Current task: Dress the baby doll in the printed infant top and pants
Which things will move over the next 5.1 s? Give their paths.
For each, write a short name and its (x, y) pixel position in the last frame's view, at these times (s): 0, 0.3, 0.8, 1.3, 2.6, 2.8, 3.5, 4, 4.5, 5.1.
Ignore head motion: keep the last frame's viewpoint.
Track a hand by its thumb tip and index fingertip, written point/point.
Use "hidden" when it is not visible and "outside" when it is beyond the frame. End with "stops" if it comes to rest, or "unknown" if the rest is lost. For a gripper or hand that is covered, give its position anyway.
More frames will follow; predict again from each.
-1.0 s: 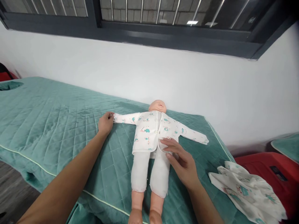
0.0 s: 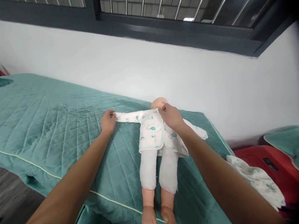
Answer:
baby doll: (160, 142) (160, 143) (160, 143) (160, 143) (164, 142) (167, 134) (169, 133) stops
printed infant top: (161, 129) (160, 128) (160, 129) (160, 129) (162, 128) (165, 124) (164, 124) (164, 124) (164, 124) (165, 121)
left hand: (114, 114)/(115, 112) (112, 117)/(112, 112) (134, 149)/(137, 141) (140, 155)/(141, 144) (150, 115)/(154, 117) (153, 111)/(159, 113) (124, 107)/(130, 105) (121, 110)/(125, 107) (116, 112)/(119, 110) (160, 141)/(162, 133)
right hand: (161, 109)/(161, 112) (169, 134)/(170, 127) (182, 157)/(176, 149) (183, 160)/(184, 149) (177, 125)/(175, 125) (182, 121)/(180, 120) (194, 124)/(192, 119) (200, 126)/(198, 122) unknown

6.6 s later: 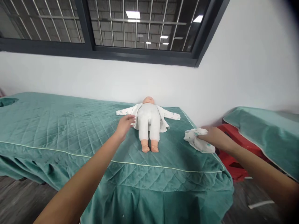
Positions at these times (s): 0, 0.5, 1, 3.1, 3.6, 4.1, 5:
printed infant pants: (199, 140) (168, 176) (154, 156) (155, 150) (150, 155) (151, 155) (151, 132)
left hand: (136, 118)/(136, 116) (183, 128)/(174, 134) (174, 133)/(167, 128) (164, 142)/(165, 139) unknown
right hand: (197, 134)/(199, 136) (183, 120)/(185, 111) (186, 123)/(182, 128) (166, 134)/(161, 132) (156, 151)/(155, 149) (161, 143)/(156, 138) (163, 123)/(162, 122)

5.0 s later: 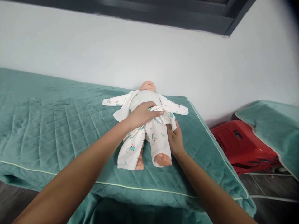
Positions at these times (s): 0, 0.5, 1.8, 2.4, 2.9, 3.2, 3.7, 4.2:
printed infant pants: (147, 134) (139, 132) (142, 135) (140, 134) (141, 134) (143, 147) (153, 164) (146, 168)
left hand: (166, 111)/(160, 113) (143, 111)/(142, 112) (145, 124)/(150, 116) (140, 112)/(142, 113) (140, 114)/(141, 119) (146, 136)/(147, 137) (148, 165)/(154, 156) (128, 163)/(126, 169)
right hand: (167, 123)/(165, 121) (148, 121)/(149, 111) (148, 110)/(144, 109) (144, 126)/(139, 119) (147, 124)/(141, 117) (147, 132)/(144, 130) (147, 138)/(143, 140) (143, 143)/(145, 142)

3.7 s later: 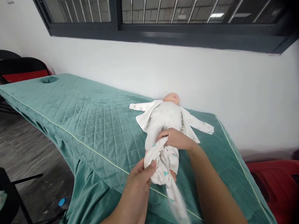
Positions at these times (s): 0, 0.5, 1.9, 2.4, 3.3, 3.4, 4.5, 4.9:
printed infant pants: (164, 165) (156, 169) (157, 142) (160, 141) (160, 140) (158, 142) (158, 139) (160, 138)
left hand: (159, 157)/(165, 156) (142, 158)/(139, 163) (159, 115)/(156, 114) (154, 115)/(152, 116) (167, 118)/(169, 120) (164, 122)/(166, 123) (156, 120)/(156, 116) (157, 114)/(148, 114)
right hand: (162, 143)/(158, 144) (158, 147)/(159, 147) (162, 126)/(165, 126) (165, 126)/(164, 123) (175, 121)/(172, 120) (173, 123)/(170, 122) (169, 127)/(167, 128) (187, 119)/(189, 122)

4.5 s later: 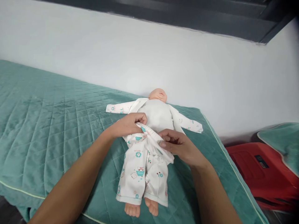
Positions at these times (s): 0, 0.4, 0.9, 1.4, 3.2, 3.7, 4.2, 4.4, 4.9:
baby doll: (155, 116) (155, 116) (155, 116) (155, 116) (154, 107) stops
printed infant pants: (146, 162) (148, 154) (148, 155) (147, 151) (152, 153) (149, 152) (149, 155) (149, 155) (150, 152)
left hand: (141, 131)/(141, 125) (142, 121)/(130, 120) (143, 114)/(139, 119) (140, 109)/(136, 111) (141, 120)/(145, 117) (141, 117)/(142, 115) (153, 114)/(153, 112) (153, 112)/(150, 112) (147, 106)/(146, 107)
right hand: (160, 142)/(157, 142) (180, 124)/(182, 126) (170, 123)/(172, 121) (166, 122)/(169, 117) unknown

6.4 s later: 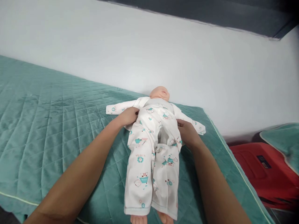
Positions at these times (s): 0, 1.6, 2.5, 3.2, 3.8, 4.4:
printed infant pants: (154, 154) (156, 154) (154, 155) (153, 151) (153, 148) (152, 147)
left hand: (138, 116)/(142, 116) (150, 114)/(151, 115) (155, 107)/(153, 106) (148, 102)/(150, 102) (129, 143)/(128, 145) (130, 205)/(138, 203)
right hand: (171, 126)/(168, 122) (172, 126)/(168, 124) (165, 109)/(168, 111) (169, 107)/(167, 105) (177, 161)/(178, 161) (150, 200)/(144, 197)

